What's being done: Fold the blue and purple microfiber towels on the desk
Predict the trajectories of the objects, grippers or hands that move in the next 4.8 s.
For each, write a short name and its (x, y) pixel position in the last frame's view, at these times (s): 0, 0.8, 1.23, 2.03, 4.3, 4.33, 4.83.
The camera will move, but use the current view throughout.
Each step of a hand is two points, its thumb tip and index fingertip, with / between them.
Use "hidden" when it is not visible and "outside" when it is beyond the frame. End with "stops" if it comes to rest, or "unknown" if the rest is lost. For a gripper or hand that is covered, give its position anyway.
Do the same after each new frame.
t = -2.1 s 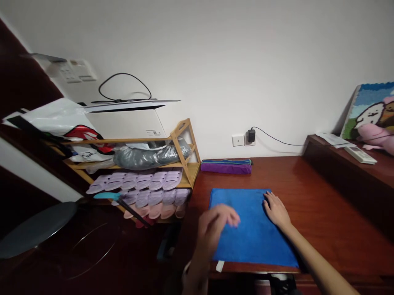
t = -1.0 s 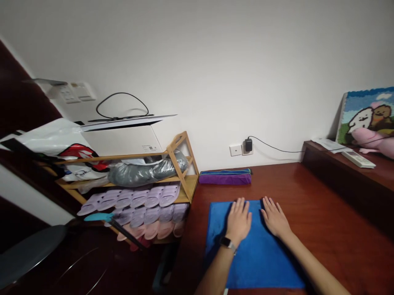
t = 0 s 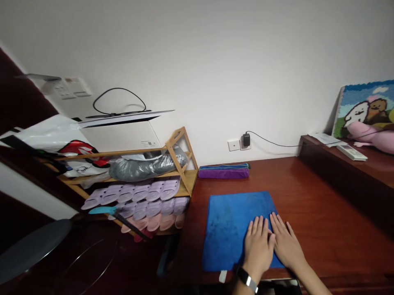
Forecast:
blue microfiber towel with white tag: (241, 228) (240, 227) (259, 222) (287, 216) (281, 174) stops
purple microfiber towel: (223, 174) (223, 174) (223, 174) (223, 174) (220, 174) (220, 175) (213, 190)
left hand: (270, 235)/(266, 218) (207, 258)/(210, 244) (191, 261)/(193, 251) (191, 261)/(193, 250) (191, 264)/(193, 253) stops
right hand: (269, 233)/(267, 217) (260, 237)/(259, 220) (278, 229)/(275, 214) (281, 246)/(279, 225) (241, 183)/(240, 181) (241, 183)/(239, 180) (233, 212)/(230, 209)

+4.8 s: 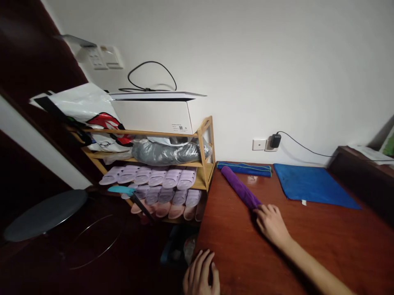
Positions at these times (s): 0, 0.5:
purple microfiber towel: (240, 188) (249, 218)
left hand: (210, 265)/(214, 254) (249, 246)/(247, 237)
right hand: (259, 217)/(253, 212) (254, 245)/(250, 241)

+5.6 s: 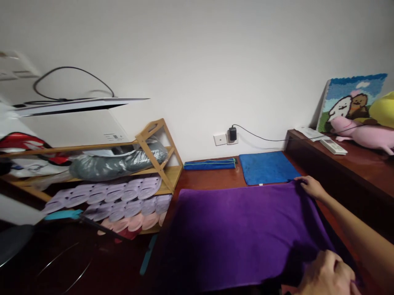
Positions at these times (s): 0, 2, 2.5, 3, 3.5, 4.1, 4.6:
purple microfiber towel: (246, 231) (198, 254) (161, 241) outside (209, 219) (211, 216) (215, 229)
right hand: (301, 183)/(295, 180) (176, 199)/(186, 196) (216, 174)/(221, 167) (314, 215)/(294, 192) (242, 202)/(245, 203) (256, 232)/(260, 234) (266, 253)/(264, 255)

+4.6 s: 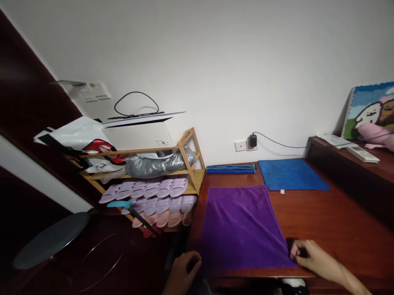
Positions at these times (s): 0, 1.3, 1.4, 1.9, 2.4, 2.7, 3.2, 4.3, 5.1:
purple microfiber towel: (241, 225) (243, 226) (244, 226) (244, 228) (243, 226) (241, 225) (238, 228) (244, 233) (243, 230)
left hand: (200, 259)/(201, 260) (229, 219)/(231, 207) (227, 217)/(227, 204) (232, 204)/(231, 195) (225, 196)/(224, 188) (225, 196)/(221, 189) (225, 203)/(225, 195) (226, 213)/(225, 203) (220, 196)/(216, 189)
right hand: (293, 252)/(292, 254) (265, 219)/(265, 210) (269, 229)/(267, 216) (251, 201)/(253, 191) (248, 194)/(250, 185) (249, 193)/(250, 185) (250, 226)/(256, 211) (253, 198)/(255, 188) (252, 194)/(256, 185)

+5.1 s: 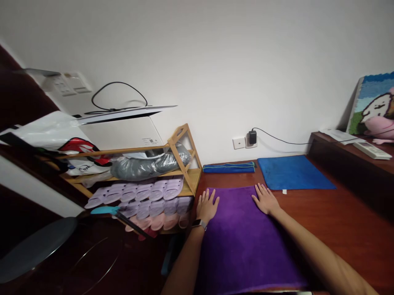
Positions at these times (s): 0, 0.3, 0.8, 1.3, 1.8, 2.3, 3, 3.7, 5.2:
left hand: (218, 198)/(214, 190) (228, 197)/(227, 188) (227, 202)/(224, 193) (218, 201)/(215, 192) (240, 222)/(238, 209) (239, 240)/(239, 221) (210, 258)/(210, 235) (261, 260)/(260, 236) (199, 276)/(206, 270)
right hand: (252, 195)/(256, 185) (258, 198)/(261, 189) (260, 200)/(262, 190) (260, 213)/(262, 201) (262, 213)/(262, 201) (268, 237)/(269, 218) (271, 244)/(271, 223) (274, 250)/(274, 227) (274, 251)/(275, 227)

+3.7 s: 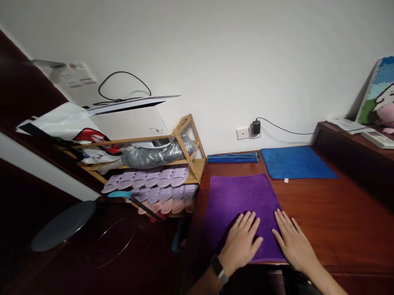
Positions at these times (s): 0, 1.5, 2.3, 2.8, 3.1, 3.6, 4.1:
left hand: (260, 238)/(259, 218) (204, 249)/(211, 245) (200, 252)/(211, 244) (199, 252)/(212, 242) (201, 247)/(211, 239) (195, 246)/(203, 246) (221, 246)/(227, 228)

